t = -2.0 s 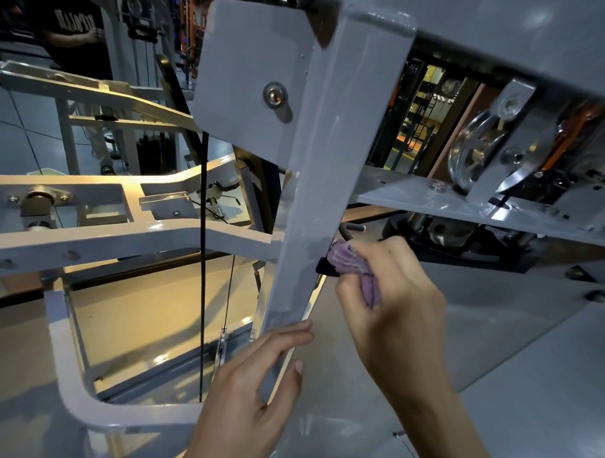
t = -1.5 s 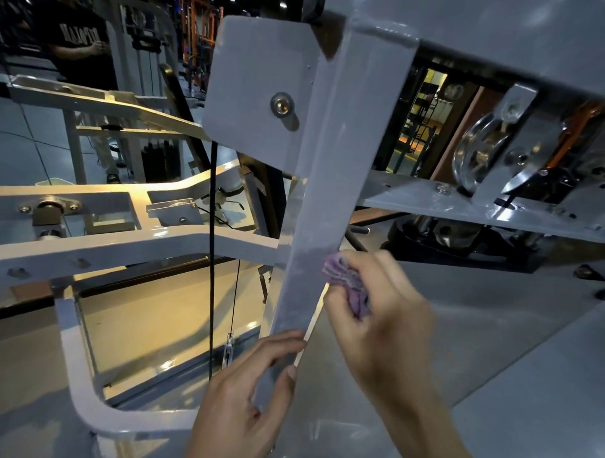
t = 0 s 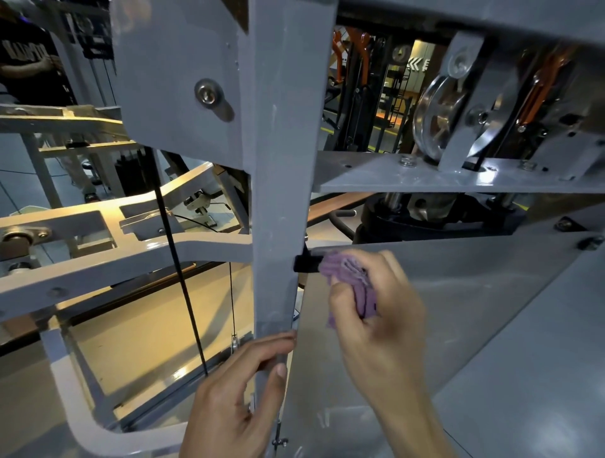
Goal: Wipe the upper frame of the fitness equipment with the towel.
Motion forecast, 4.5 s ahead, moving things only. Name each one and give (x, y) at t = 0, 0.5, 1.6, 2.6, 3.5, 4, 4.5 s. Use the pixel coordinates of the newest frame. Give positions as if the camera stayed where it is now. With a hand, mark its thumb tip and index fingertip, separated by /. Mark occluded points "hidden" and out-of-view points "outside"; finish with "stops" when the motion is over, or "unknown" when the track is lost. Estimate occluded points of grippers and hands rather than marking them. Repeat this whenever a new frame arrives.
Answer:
small purple towel: (349, 280) (342, 272) (314, 281) (328, 287) (325, 307) (333, 299) (342, 310)
left hand: (281, 368)/(296, 346) (283, 372)/(299, 348) (289, 362)/(304, 342) (276, 350)/(292, 317) (277, 354)/(292, 321) (278, 353)/(293, 323) (282, 355)/(297, 327)
right hand: (344, 282)/(327, 257) (337, 279)/(329, 270) (310, 289)/(316, 278) (310, 287)/(325, 292) (315, 295)/(331, 286) (321, 294)/(330, 288) (332, 304)/(341, 298)

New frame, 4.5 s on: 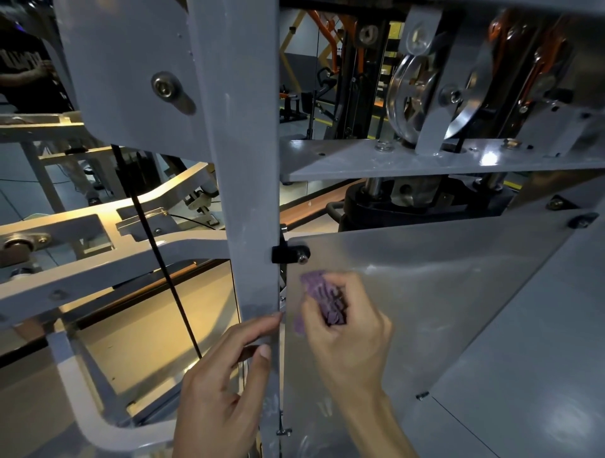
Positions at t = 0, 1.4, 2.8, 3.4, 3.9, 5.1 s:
small purple towel: (322, 299) (326, 313) (320, 304) (302, 291) (355, 280) (376, 273)
left hand: (264, 346)/(278, 318) (331, 345)/(323, 311) (260, 323)/(299, 302) (270, 318)/(288, 306) (279, 325)/(293, 297) (300, 331)/(305, 295)
right hand: (313, 294)/(321, 288) (345, 311)/(335, 305) (309, 298)/(315, 284) (295, 285)/(308, 274) (343, 274)/(363, 264) (367, 264)/(385, 258)

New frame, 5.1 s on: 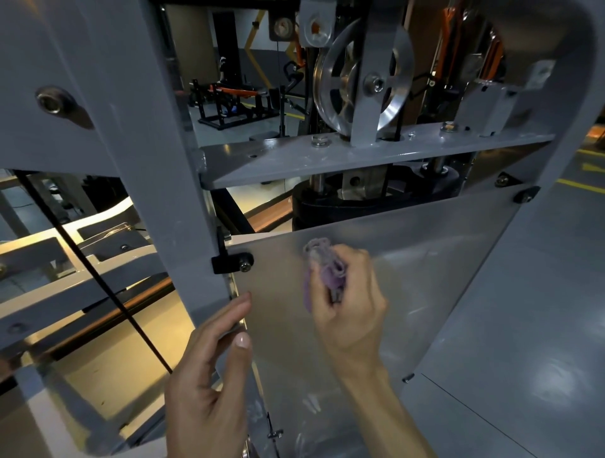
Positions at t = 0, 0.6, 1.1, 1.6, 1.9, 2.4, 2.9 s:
small purple towel: (325, 270) (281, 274) (292, 270) (341, 255) (331, 245) (349, 234) (337, 233)
left hand: (242, 342)/(251, 302) (259, 330)/(269, 302) (281, 320)/(292, 308) (296, 311)/(308, 298) (297, 309)/(306, 299) (280, 309)/(293, 299) (249, 321)/(265, 307)
right hand: (317, 262)/(332, 254) (274, 274)/(285, 261) (288, 271)/(301, 258) (332, 252)/(347, 240) (321, 240)/(333, 224) (334, 235)/(338, 219) (315, 232)/(322, 227)

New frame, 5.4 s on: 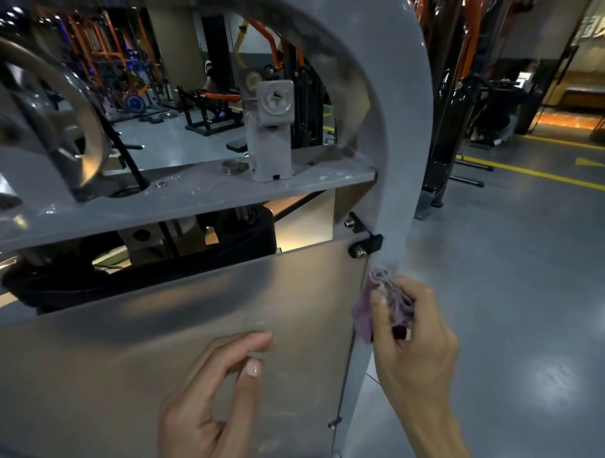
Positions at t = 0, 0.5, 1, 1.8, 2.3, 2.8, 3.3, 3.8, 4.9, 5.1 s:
small purple towel: (384, 303) (345, 293) (378, 285) (337, 292) (294, 300) (331, 295) (330, 296) (312, 297) (243, 311) (227, 312)
left hand: (253, 366)/(271, 343) (272, 372)/(285, 347) (271, 381)/(287, 358) (227, 407)/(245, 383) (217, 409)/(229, 381) (210, 412)/(225, 380) (209, 409)/(214, 371) (180, 422)/(189, 387) outside/(108, 425) outside/(102, 427)
right hand: (378, 296)/(390, 286) (342, 283)/(349, 274) (375, 274)/(381, 266) (336, 281)/(342, 272) (292, 294)/(296, 281) (325, 283)/(333, 276) (322, 283)/(334, 278) (306, 284)/(318, 282) (232, 300)/(254, 289) (218, 300)/(239, 291)

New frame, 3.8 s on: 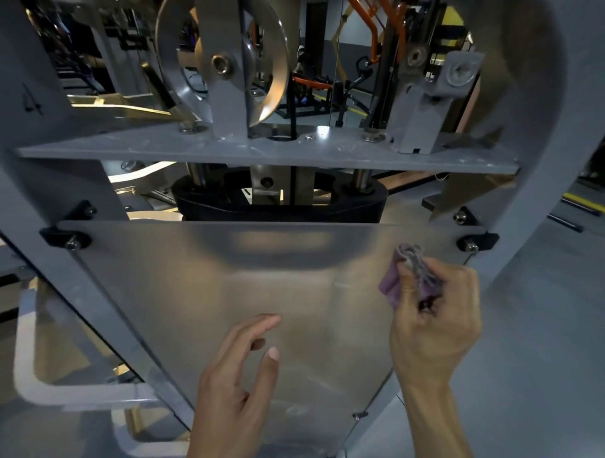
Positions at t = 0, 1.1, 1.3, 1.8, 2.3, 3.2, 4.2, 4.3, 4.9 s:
small purple towel: (410, 275) (347, 267) (333, 263) (285, 263) (264, 257) (208, 258) (136, 272) (144, 262) (138, 294)
left hand: (269, 345)/(280, 319) (201, 354)/(217, 326) (195, 355)/(212, 326) (196, 352)/(211, 326) (177, 351)/(192, 324) (141, 347)/(155, 324) (93, 368)/(106, 312) (81, 366)/(93, 308) (82, 358)/(96, 317)
right hand: (410, 260)/(417, 263) (344, 254)/(358, 252) (331, 250)/(346, 249) (285, 249)/(303, 248) (261, 242)/(281, 243) (206, 246)/(223, 238) (132, 263)/(140, 248) (139, 254)/(162, 233) (159, 308)/(130, 275)

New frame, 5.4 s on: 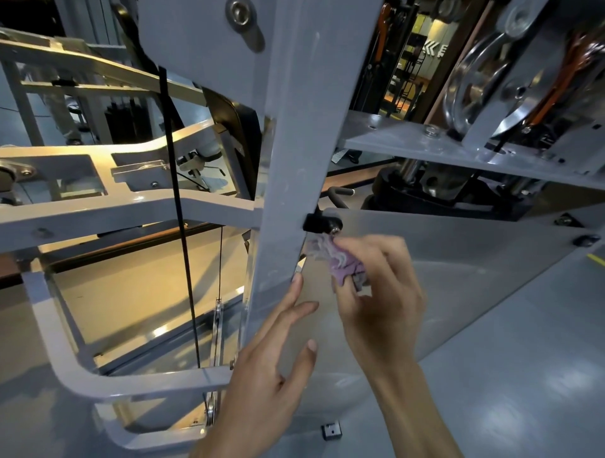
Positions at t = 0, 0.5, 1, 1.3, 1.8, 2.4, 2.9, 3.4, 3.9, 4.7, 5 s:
small purple towel: (337, 259) (336, 263) (310, 301) (316, 277) (327, 288) (351, 273) (405, 274) (403, 309) (373, 340) (376, 337) (364, 337)
left hand: (316, 341)/(325, 306) (321, 340)/(329, 310) (311, 354)/(318, 330) (310, 361)/(319, 340) (322, 366)/(328, 339) (326, 358)/(332, 339) (341, 349)/(348, 331) (385, 318)/(378, 296) (371, 326)/(373, 335) (374, 345)/(373, 349) (365, 347)/(365, 342)
right hand: (351, 274)/(343, 241) (353, 279)/(336, 247) (330, 307)/(315, 284) (332, 285)/(324, 264) (336, 296)/(333, 271) (357, 277)/(359, 262) (405, 274)/(417, 261) (409, 298)/(403, 294) (400, 318)/(364, 315) (394, 327)/(378, 317) (378, 306)/(350, 313)

